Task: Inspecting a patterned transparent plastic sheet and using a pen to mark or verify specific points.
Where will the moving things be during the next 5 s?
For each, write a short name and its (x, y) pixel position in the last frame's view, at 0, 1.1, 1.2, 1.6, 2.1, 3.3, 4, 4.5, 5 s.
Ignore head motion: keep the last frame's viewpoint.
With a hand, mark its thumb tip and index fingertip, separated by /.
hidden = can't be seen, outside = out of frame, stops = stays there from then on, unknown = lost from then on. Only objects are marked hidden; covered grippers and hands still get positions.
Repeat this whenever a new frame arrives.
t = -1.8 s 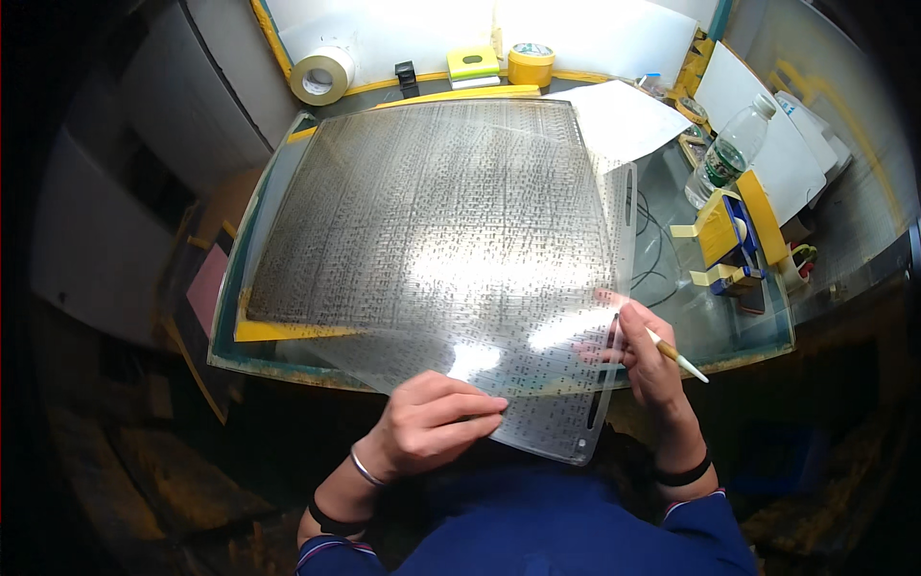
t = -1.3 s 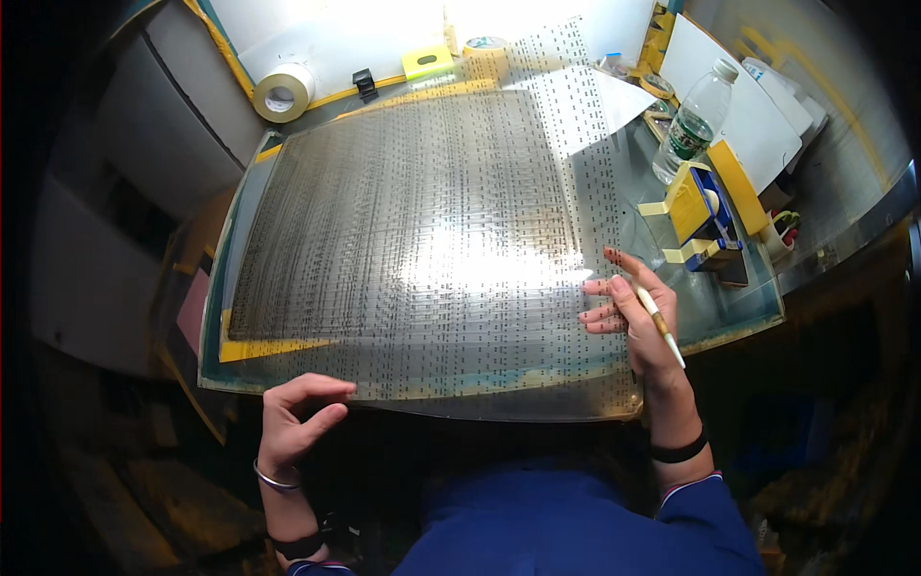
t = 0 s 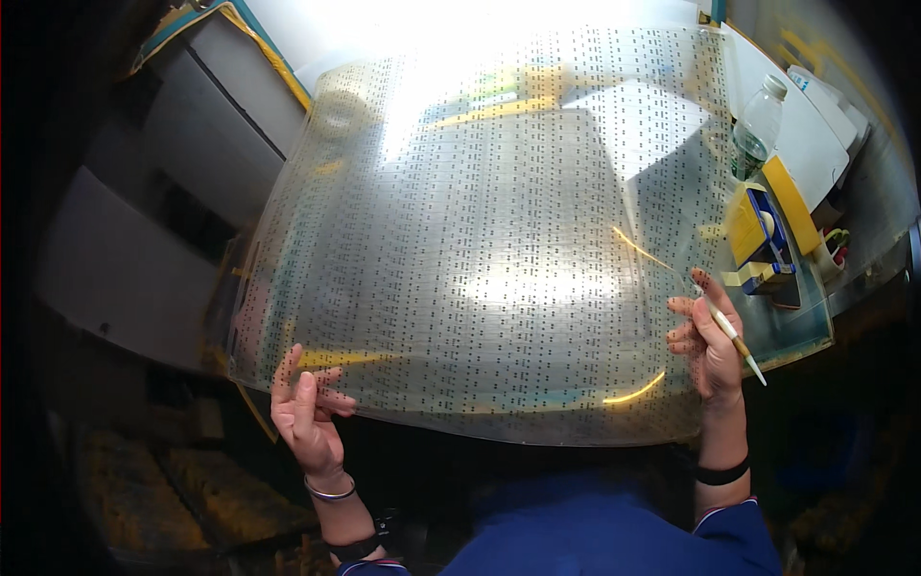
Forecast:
transparent patterned plastic sheet: (497, 230) (443, 217) (446, 216) (424, 228) (425, 226) (436, 189) (485, 156) (494, 145) (485, 150)
left hand: (302, 375)/(296, 343) (291, 399)/(281, 364) (294, 400)/(283, 365) (301, 397)/(294, 362) (306, 398)/(294, 363) (308, 405)/(297, 382) (295, 393)/(296, 368) (291, 392)/(299, 365) (292, 386)/(290, 358)
right hand: (702, 296)/(691, 272) (702, 296)/(695, 270) (702, 296)/(696, 271) (711, 292)/(709, 265) (713, 291)/(710, 264) (707, 298)/(702, 274) (702, 309)/(692, 283) (696, 315)/(688, 284) unknown

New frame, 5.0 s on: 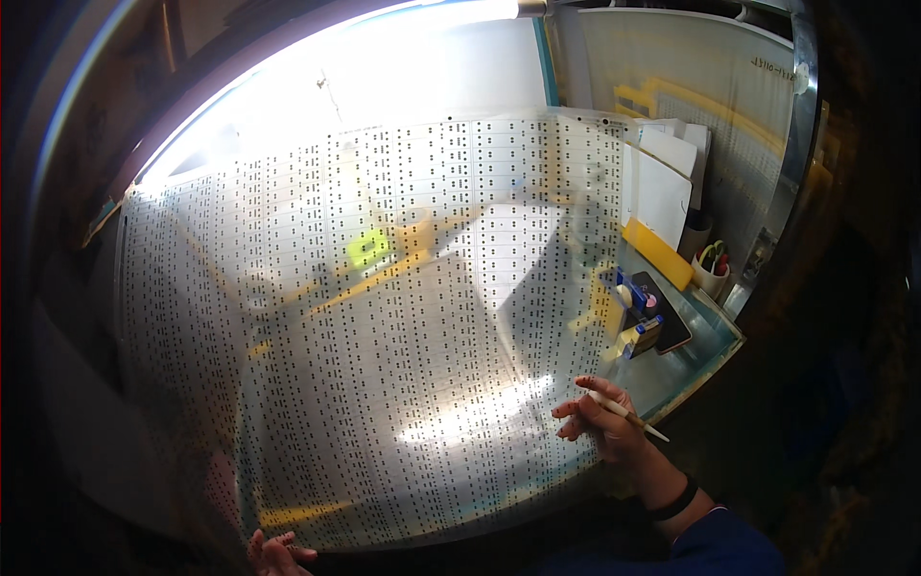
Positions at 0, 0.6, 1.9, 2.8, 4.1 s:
transparent patterned plastic sheet: (371, 328) (378, 325) (383, 388) (416, 425) (400, 435)
white pen with brown band: (631, 415) (632, 416) (622, 409) (597, 424) (607, 438)
left hand: (270, 547)/(262, 525) (271, 558)/(271, 525) (258, 550)/(244, 529) (530, 540)/(498, 481) (500, 528)/(489, 514)

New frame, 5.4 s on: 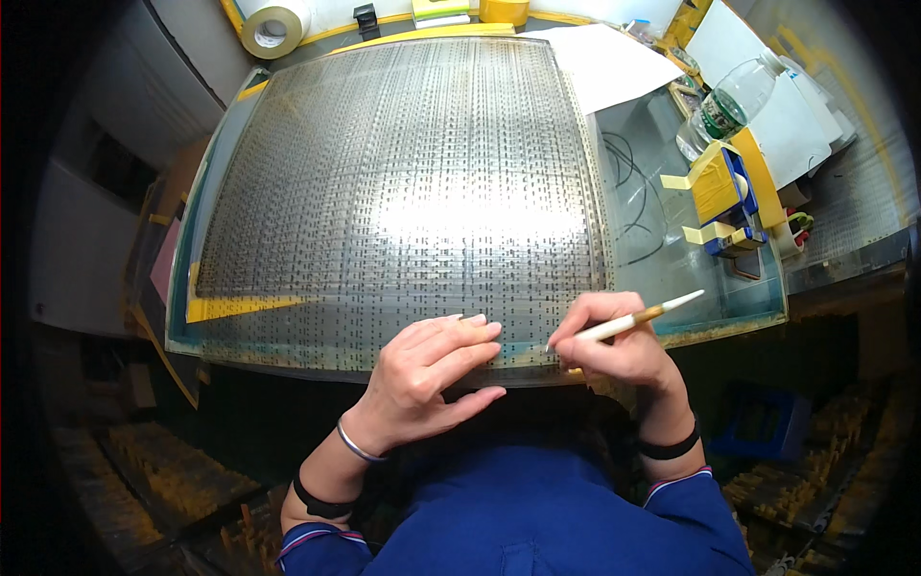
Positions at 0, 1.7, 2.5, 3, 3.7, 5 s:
transparent patterned plastic sheet: (410, 199) (377, 208) (386, 204) (389, 201) (390, 230) (440, 240)
white pen with brown band: (633, 320) (639, 343) (644, 349) (649, 344) (673, 356) (611, 350)
left hand: (492, 389)/(492, 341) (539, 388)/(515, 371) (538, 394)/(515, 371) (528, 378)/(515, 368) (448, 407)/(430, 330) (494, 409)/(502, 359)
right hand: (561, 343)/(557, 341) (579, 374)/(571, 372) (589, 384)/(584, 377) (594, 384)/(593, 381) (618, 382)/(611, 377) (538, 337)/(541, 333)

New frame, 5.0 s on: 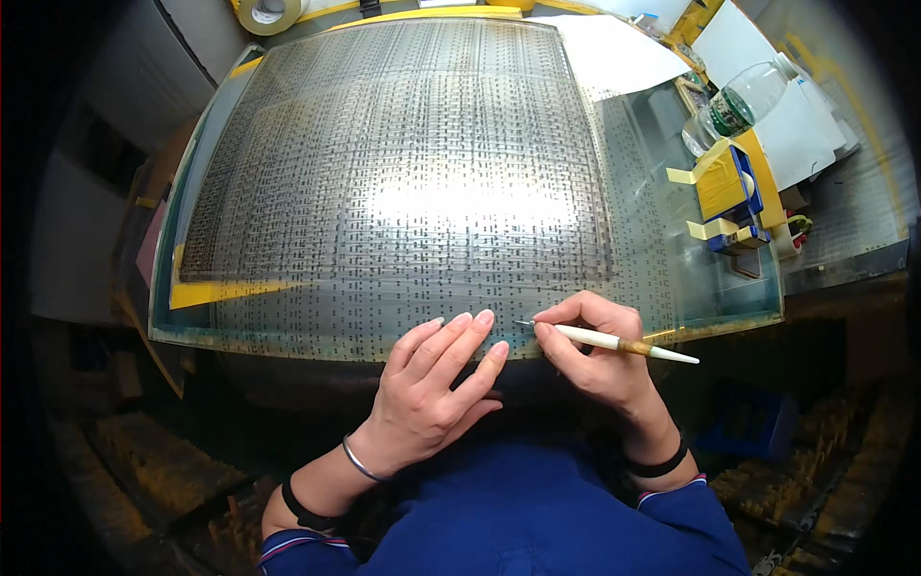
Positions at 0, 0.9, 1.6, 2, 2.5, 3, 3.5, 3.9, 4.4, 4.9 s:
white pen with brown band: (616, 343) (615, 344) (612, 343) (611, 343) (610, 341) (669, 330) (659, 314) (657, 315) (657, 318) (698, 327)

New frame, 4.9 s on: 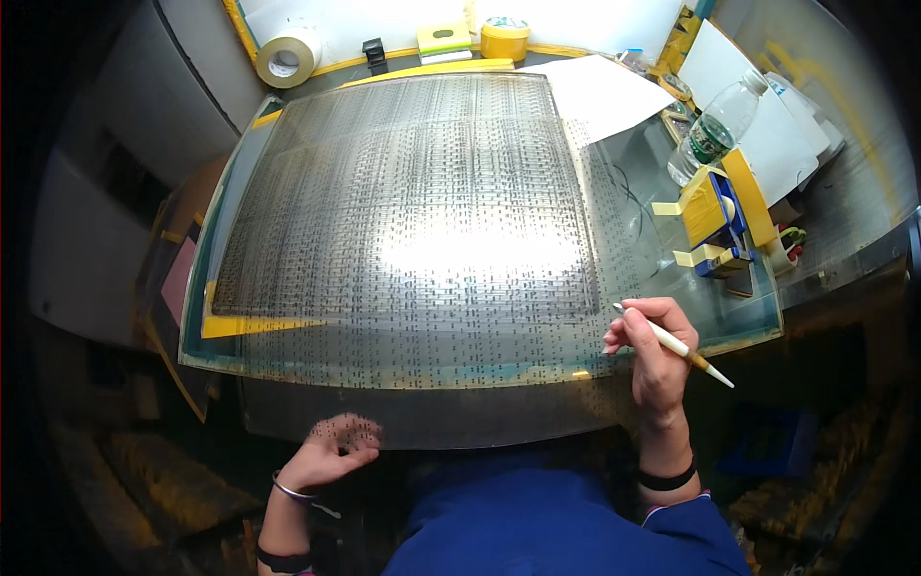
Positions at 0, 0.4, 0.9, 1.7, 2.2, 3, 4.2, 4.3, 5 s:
transparent patterned plastic sheet: (432, 266) (410, 271) (360, 191) (349, 128) (346, 131) (360, 123) (376, 109) stops
white pen with brown band: (681, 348) (713, 331) (693, 329) (685, 353) (682, 350) (685, 353) (691, 371) (691, 369) (689, 361)
left hand: (378, 456)/(376, 430) (289, 396)/(300, 370) (260, 383)/(263, 351) (243, 377)/(241, 342) (248, 377)/(246, 342) (262, 367)/(265, 335) (240, 366)/(230, 332) (238, 365)/(228, 331) (231, 368)/(224, 333)
right hand: (629, 312)/(622, 303) (679, 292)/(672, 286) (680, 276)/(664, 267) (653, 309)/(645, 308) (651, 313)/(646, 317) (651, 311)/(654, 315) (656, 330)/(646, 318) stops

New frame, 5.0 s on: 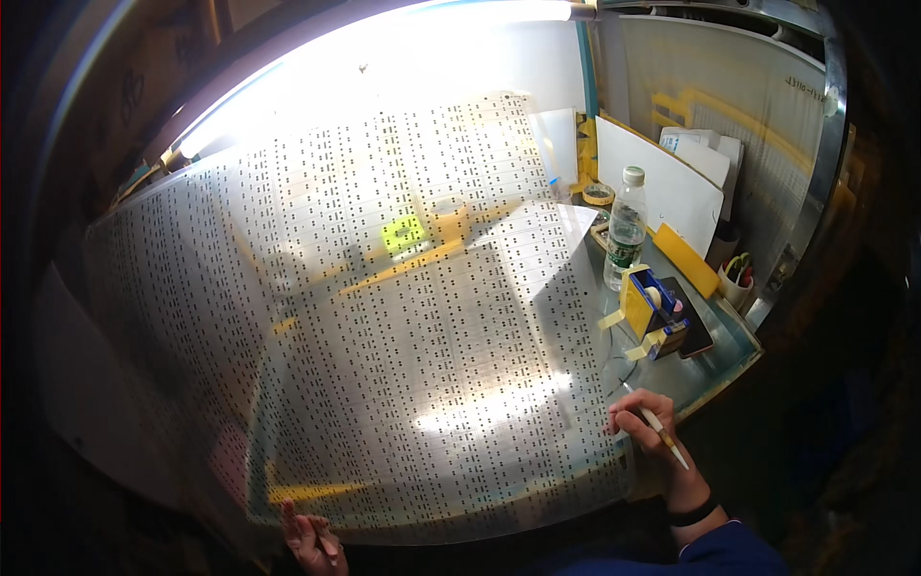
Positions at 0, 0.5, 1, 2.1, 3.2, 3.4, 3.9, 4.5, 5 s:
transparent patterned plastic sheet: (367, 324) (389, 332) (419, 427) (414, 422) (419, 420) stops
white pen with brown band: (661, 429) (655, 426) (574, 484) (582, 456) (564, 462) (571, 454) (565, 459) stops
left hand: (298, 521)/(288, 495) (288, 517)/(284, 496) (388, 527)/(335, 483) (465, 540)/(457, 521) (473, 546)/(454, 506) stops
right hand: (618, 417)/(612, 413) (618, 409)/(607, 386) (530, 473)/(535, 469) (526, 456)/(522, 448) (512, 472)/(510, 465) (516, 470)/(516, 466) stops

